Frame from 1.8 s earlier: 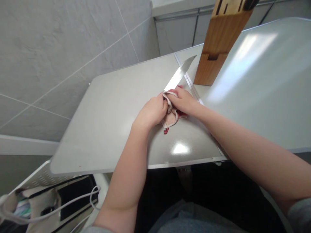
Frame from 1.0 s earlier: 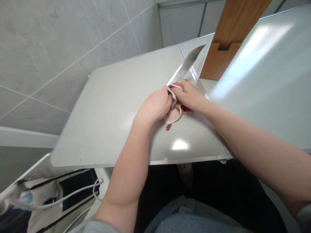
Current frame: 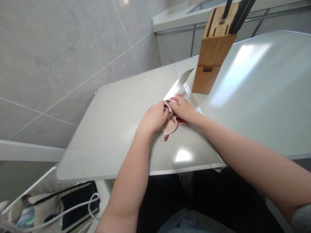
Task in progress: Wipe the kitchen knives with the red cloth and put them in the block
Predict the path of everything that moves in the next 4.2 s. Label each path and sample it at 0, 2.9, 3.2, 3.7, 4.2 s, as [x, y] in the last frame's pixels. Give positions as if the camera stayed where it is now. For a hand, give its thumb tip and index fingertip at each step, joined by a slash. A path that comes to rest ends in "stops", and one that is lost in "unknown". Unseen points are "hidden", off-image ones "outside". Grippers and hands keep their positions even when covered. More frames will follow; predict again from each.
large broad-bladed kitchen knife: [175, 89] [180, 89] stops
left hand: [168, 108]/[167, 110] [173, 109]/[171, 106] [173, 109]/[172, 106] [172, 108]/[172, 102] [173, 109]/[172, 106]

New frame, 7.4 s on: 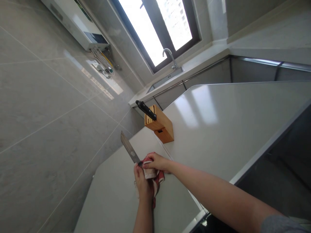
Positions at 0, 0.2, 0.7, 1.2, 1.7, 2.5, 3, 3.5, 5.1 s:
large broad-bladed kitchen knife: [132, 153] [133, 152] [126, 156] [126, 136] [133, 141] [127, 118] [124, 119] [126, 121] [140, 121]
red and cream cloth: [154, 176] [153, 177] [153, 177] [149, 181] [149, 181] [149, 180] stops
left hand: [139, 165]/[139, 162] [139, 165]/[139, 163] [134, 169]/[134, 167] [120, 152]/[122, 154] [125, 148]/[122, 151] [118, 119]/[114, 121] [117, 119]/[110, 122] [120, 120]/[112, 122] [121, 183]/[118, 166]

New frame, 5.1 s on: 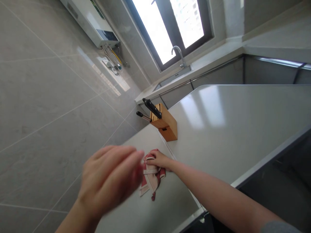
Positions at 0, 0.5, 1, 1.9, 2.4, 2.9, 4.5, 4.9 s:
red and cream cloth: [152, 173] [149, 176] [148, 177] [147, 178] [149, 177] [147, 177] [147, 173] [149, 175]
small narrow black-handled knife: hidden [154, 109] [154, 109] [154, 109] [154, 109] [154, 109] hidden [148, 155]
right hand: [146, 163]/[147, 160] [145, 164]/[146, 160] [145, 163]/[145, 160] [144, 169]/[144, 167] [146, 170]/[147, 169] [148, 171]/[148, 167] [147, 154]/[148, 151] [149, 153]/[148, 151]

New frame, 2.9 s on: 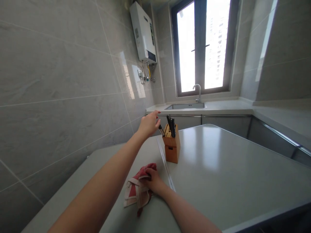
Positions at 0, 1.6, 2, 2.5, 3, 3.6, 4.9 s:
red and cream cloth: [139, 188] [143, 183] [143, 186] [146, 184] stops
small narrow black-handled knife: [170, 126] hidden [145, 165] [148, 168] [152, 166] [151, 167] [150, 169]
right hand: [142, 181]/[143, 178] [151, 163]/[150, 161] [151, 163]/[150, 161] [148, 167]/[147, 164] [149, 167]/[149, 164] [150, 164]/[150, 162] [150, 164]/[149, 161]

